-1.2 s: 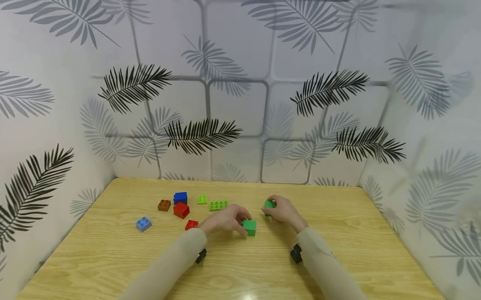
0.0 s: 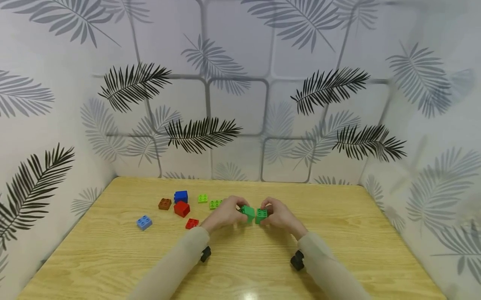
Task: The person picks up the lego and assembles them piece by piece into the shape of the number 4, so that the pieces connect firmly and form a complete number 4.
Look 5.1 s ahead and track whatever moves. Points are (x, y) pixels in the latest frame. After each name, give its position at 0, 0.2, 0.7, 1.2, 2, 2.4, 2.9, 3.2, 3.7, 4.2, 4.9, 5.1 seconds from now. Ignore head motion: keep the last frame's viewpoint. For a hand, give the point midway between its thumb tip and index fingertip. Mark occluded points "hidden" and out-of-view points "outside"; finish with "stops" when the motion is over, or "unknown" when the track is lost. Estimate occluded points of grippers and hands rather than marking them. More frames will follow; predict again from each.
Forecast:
green square brick: (262, 216) (258, 219) (257, 221) (256, 222) stops
green square brick: (248, 213) (249, 212) (253, 210) stops
long lime green plate: (217, 224) (217, 224) (217, 224) (217, 224) (217, 224) (217, 224) (217, 224) (217, 224) (219, 222) (220, 219) (228, 202) (230, 199)
left hand: (249, 210) (250, 208) (254, 206) (258, 207) (259, 209) (258, 212) (245, 208) (235, 210) (227, 215) (226, 214) (236, 197) (238, 193)
right hand: (261, 211) (257, 213) (255, 216) (254, 217) (254, 215) (257, 206) stops

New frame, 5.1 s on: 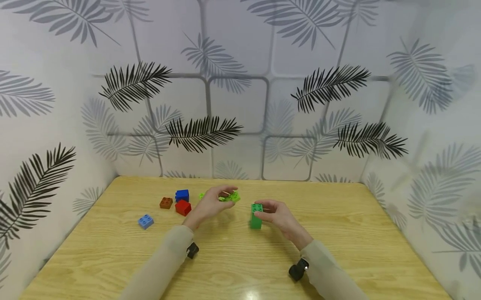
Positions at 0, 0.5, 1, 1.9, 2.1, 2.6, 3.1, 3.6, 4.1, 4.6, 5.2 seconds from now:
long lime green plate: (231, 197) (240, 199) (248, 202) (251, 205) stops
left hand: (238, 192) (247, 194) (253, 197) (257, 201) (257, 201) (257, 201) (258, 201) (258, 202) (259, 202) (256, 202) (236, 201)

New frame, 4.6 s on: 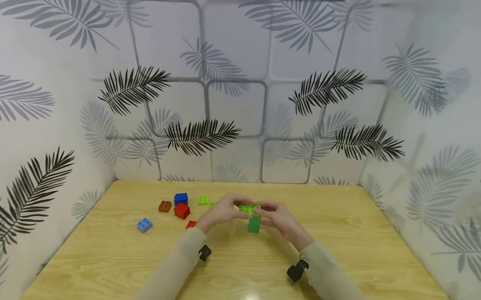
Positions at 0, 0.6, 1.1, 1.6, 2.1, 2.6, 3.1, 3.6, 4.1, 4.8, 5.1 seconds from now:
long lime green plate: (213, 204) (218, 205) (222, 205) (222, 209) (221, 212) (221, 211) (222, 207) (226, 206) (228, 203) (231, 203) (234, 204)
left hand: (255, 205) (235, 204) (226, 201) (224, 206) (224, 210) (225, 208) (227, 204) (229, 203) (232, 198) (237, 198) (240, 200)

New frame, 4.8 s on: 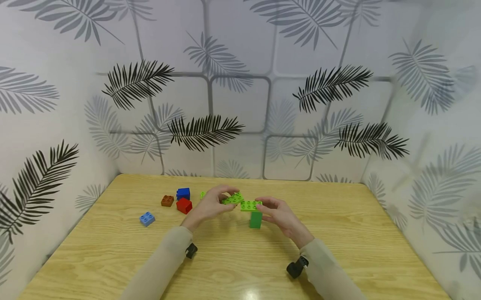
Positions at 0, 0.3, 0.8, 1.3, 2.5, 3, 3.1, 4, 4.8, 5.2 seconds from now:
left hand: (239, 194) (242, 196) (247, 198) (250, 198) (249, 198) (244, 198) (241, 198) (216, 202) (205, 213) (205, 218)

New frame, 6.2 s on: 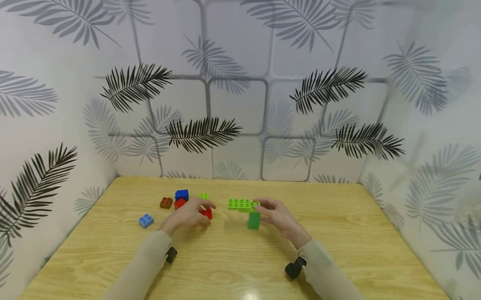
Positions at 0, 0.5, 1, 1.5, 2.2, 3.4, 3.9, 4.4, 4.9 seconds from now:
small flat red plate: (207, 213) (218, 207) (228, 210) (232, 211) stops
left hand: (217, 209) (228, 200) (236, 201) (239, 201) (239, 198) (224, 187) (216, 188) (212, 191) (212, 197)

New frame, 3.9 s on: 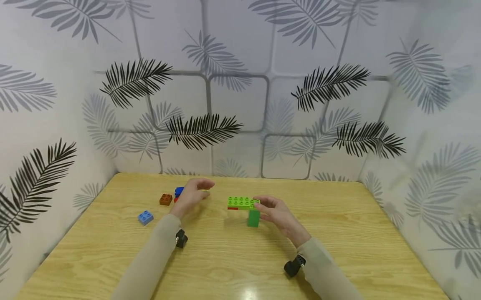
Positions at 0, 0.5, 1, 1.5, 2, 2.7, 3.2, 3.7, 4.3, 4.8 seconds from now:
small lime green plate: hidden (205, 193) (208, 198) (211, 205) (220, 190) (238, 189) (243, 193) (251, 197) (255, 202) (254, 202)
left hand: (216, 186) (212, 188) (212, 195) (217, 202) (225, 186) (242, 185) (248, 189) (253, 194) (257, 200) (256, 200)

